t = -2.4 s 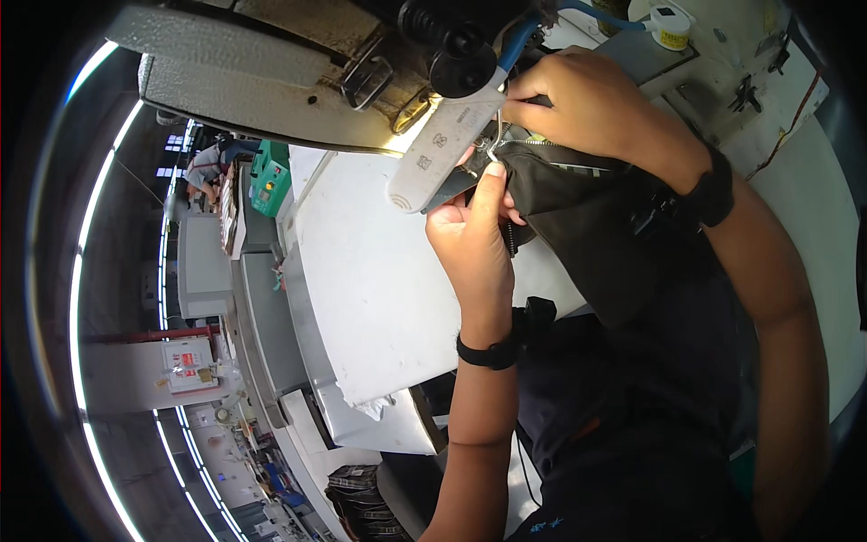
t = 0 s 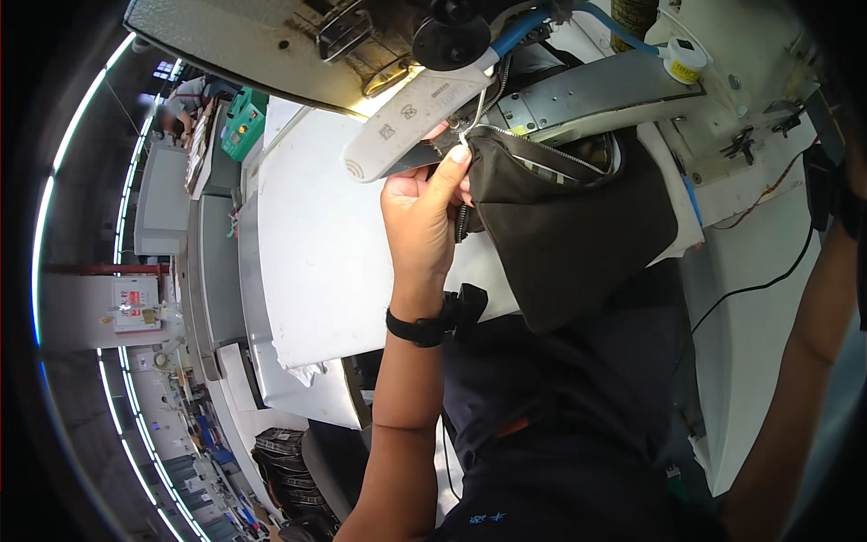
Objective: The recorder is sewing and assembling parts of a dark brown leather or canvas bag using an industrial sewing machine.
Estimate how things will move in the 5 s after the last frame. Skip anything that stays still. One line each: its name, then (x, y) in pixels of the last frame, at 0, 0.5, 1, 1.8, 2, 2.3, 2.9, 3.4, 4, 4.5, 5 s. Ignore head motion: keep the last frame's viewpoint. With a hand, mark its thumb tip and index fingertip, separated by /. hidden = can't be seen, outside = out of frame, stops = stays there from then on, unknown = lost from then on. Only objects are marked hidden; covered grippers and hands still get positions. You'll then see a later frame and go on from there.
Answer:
dark brown zippered bag with plaid lining: (562, 203) (564, 210) (563, 204) (549, 214) (548, 215) (551, 214) (560, 207) (559, 201) (560, 203) (551, 213) (551, 211)
left hand: (459, 153)/(442, 124) (462, 156)/(445, 125) (468, 157)/(446, 125) (469, 152)/(460, 138) (472, 152)/(457, 132) (475, 149)/(445, 123) (482, 144)/(452, 128) (482, 141)/(454, 119) (483, 141)/(461, 119) (472, 144)/(451, 121) (461, 138)/(453, 124)

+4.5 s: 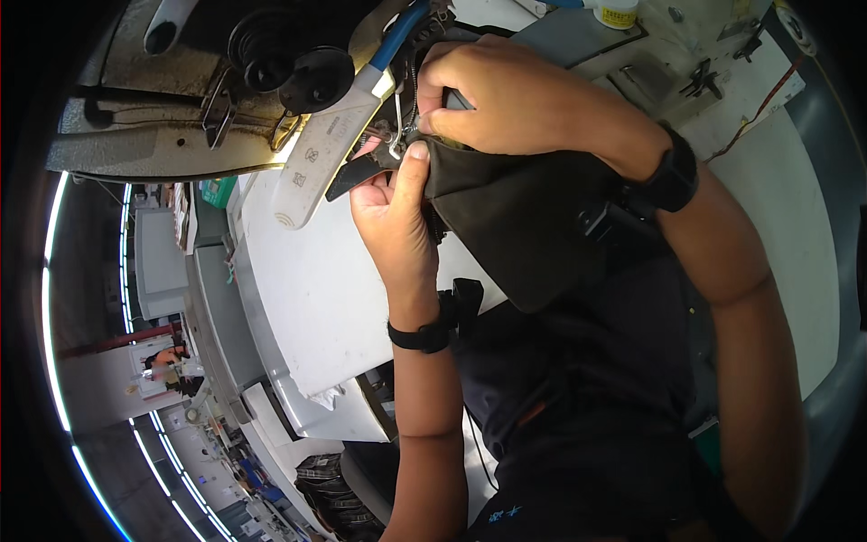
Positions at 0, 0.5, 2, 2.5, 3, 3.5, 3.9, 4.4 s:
dark brown zippered bag with plaid lining: (515, 196) (514, 195) (508, 175) (520, 165) (507, 177) (490, 196) (492, 180) (467, 231)
left hand: (418, 148)/(396, 129) (406, 145)/(398, 132) (378, 113)/(403, 92) (482, 136)/(399, 121) (436, 162)/(378, 112) (428, 174)/(394, 121) (441, 177)/(386, 113) (402, 162)/(393, 121)
right hand: (442, 119)/(444, 110) (439, 115)/(442, 108) (514, 112)/(497, 92) (509, 103)/(497, 92) (505, 129)/(494, 126) (506, 205)/(474, 182) (502, 198)/(506, 169) (437, 168)/(441, 174)

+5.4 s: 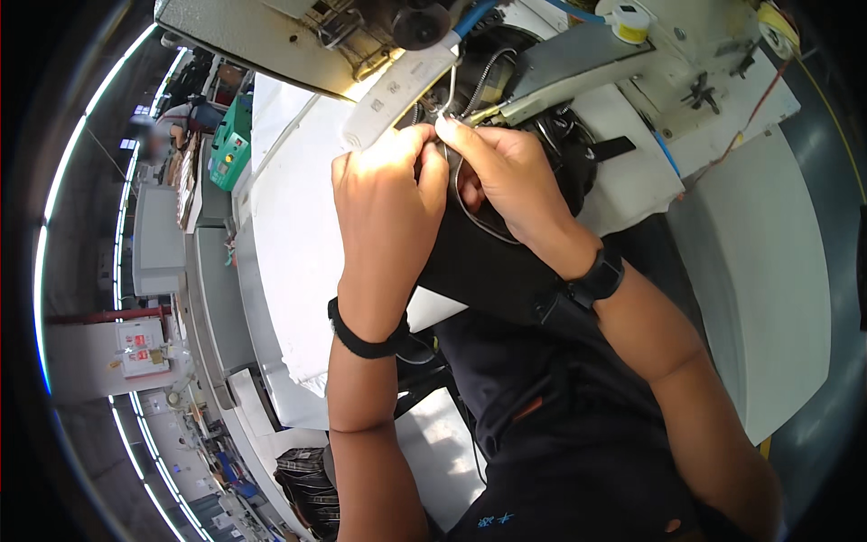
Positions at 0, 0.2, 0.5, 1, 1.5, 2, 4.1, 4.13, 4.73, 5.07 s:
dark brown zippered bag with plaid lining: (485, 228) (480, 226) (483, 225) (483, 231) (486, 224) (499, 222) (491, 207) stops
left hand: (428, 152)/(429, 140) (431, 144)/(433, 138) (418, 132)/(414, 123) (426, 132)/(420, 123) (439, 142)/(436, 132) (460, 160)/(452, 140) (453, 144)/(434, 122) (452, 146)/(431, 122) (465, 140)/(435, 125) (456, 142)/(435, 124)
right hand: (450, 131)/(448, 170) (449, 128)/(438, 165) (451, 134)/(455, 178) (443, 135)/(463, 175) (450, 153)/(470, 183) (458, 152)/(461, 177) (468, 154)/(473, 170) (467, 154)/(466, 167) (470, 151)/(475, 171) (471, 154)/(477, 169)

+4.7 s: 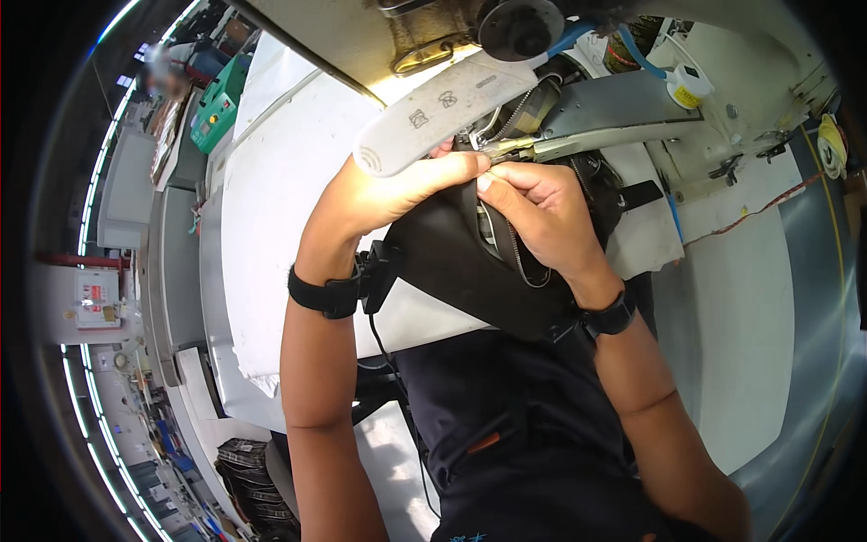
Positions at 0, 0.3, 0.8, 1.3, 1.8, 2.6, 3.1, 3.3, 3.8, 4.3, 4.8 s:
dark brown zippered bag with plaid lining: (488, 244) (492, 247) (487, 249) (486, 248) (492, 249) (487, 253) (489, 253) (484, 248) (486, 262) (486, 260) (492, 256)
left hand: (481, 164)/(450, 138) (473, 165)/(452, 138) (470, 154)/(454, 139) (476, 156)/(452, 130) (469, 158)/(447, 134) (460, 159)/(451, 92) (462, 161)/(437, 130) (462, 159)/(436, 128) (465, 162)/(442, 133) (462, 160)/(448, 131) (474, 155)/(449, 115)
right hand: (484, 177)/(484, 200) (484, 181)/(486, 198) (482, 180)/(502, 206) (481, 179)/(506, 206) (478, 176)/(507, 205) (476, 175)/(495, 204) (472, 178)/(485, 207) (472, 179)/(491, 203) (479, 174)/(493, 200) stops

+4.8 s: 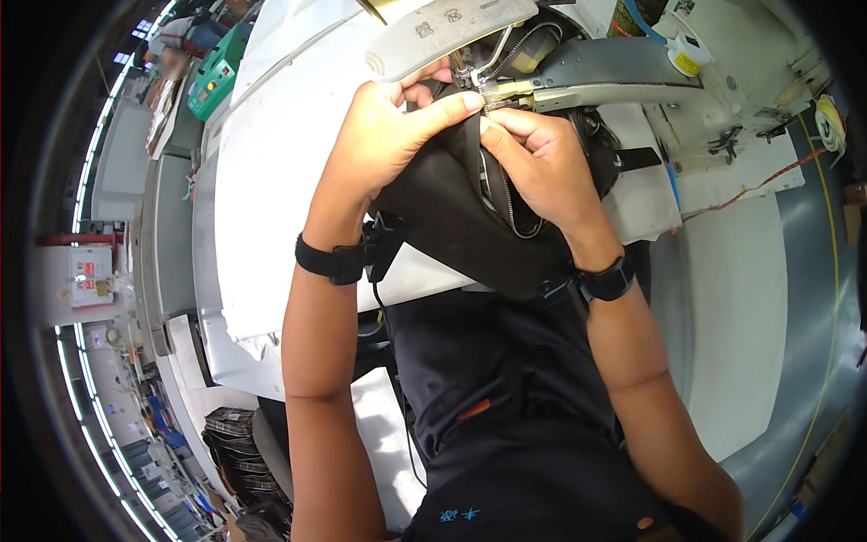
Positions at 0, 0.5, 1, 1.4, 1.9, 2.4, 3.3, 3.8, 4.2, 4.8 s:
dark brown zippered bag with plaid lining: (488, 206) (485, 206) (482, 201) (481, 201) (496, 207) (500, 194) (524, 252) stops
left hand: (474, 104)/(450, 69) (473, 106)/(450, 66) (466, 106)/(446, 70) (466, 85)/(448, 65) (496, 120)/(451, 72) (441, 163)/(415, 124) (512, 199)/(527, 179) (506, 202)/(521, 183) (514, 202)/(527, 183) (530, 204)/(533, 192)
right hand: (480, 125)/(486, 147) (479, 129)/(482, 149) (479, 126)/(499, 158) (476, 127)/(494, 154) (487, 146)/(491, 155) (510, 215)/(534, 200) (558, 240)/(552, 226) (549, 228)/(542, 220) (549, 229)/(549, 216) (560, 229)/(556, 213)

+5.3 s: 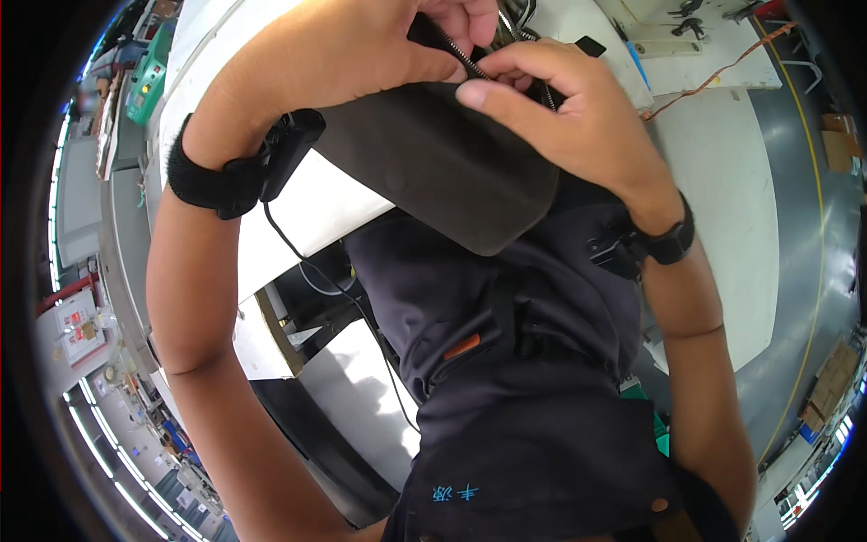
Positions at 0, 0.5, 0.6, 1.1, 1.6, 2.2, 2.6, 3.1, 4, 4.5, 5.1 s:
dark brown zippered bag with plaid lining: (454, 138) (417, 123) (411, 120) (423, 120) (426, 127) (423, 122) (418, 127) (434, 101) (423, 96) (427, 88) (423, 84)
left hand: (460, 70)/(478, 41) (332, 37)/(314, 15) (330, 37)/(315, 5) (361, 38)/(338, 11) (365, 36)/(340, 13) (356, 23)/(342, 10) (356, 22)/(337, 12) (404, 75)/(371, 2) (430, 115)/(409, 28) (432, 122)/(404, 28) (431, 112)/(404, 17)
right hand: (482, 100)/(484, 90) (434, 108)/(442, 116) (437, 100)/(445, 112) (454, 110)/(463, 105) (451, 107)/(455, 100) (444, 110)/(456, 109) (453, 105)/(456, 104) (453, 114)/(458, 109) (451, 113)/(456, 102) (460, 117)/(461, 108) (453, 109)/(456, 104)

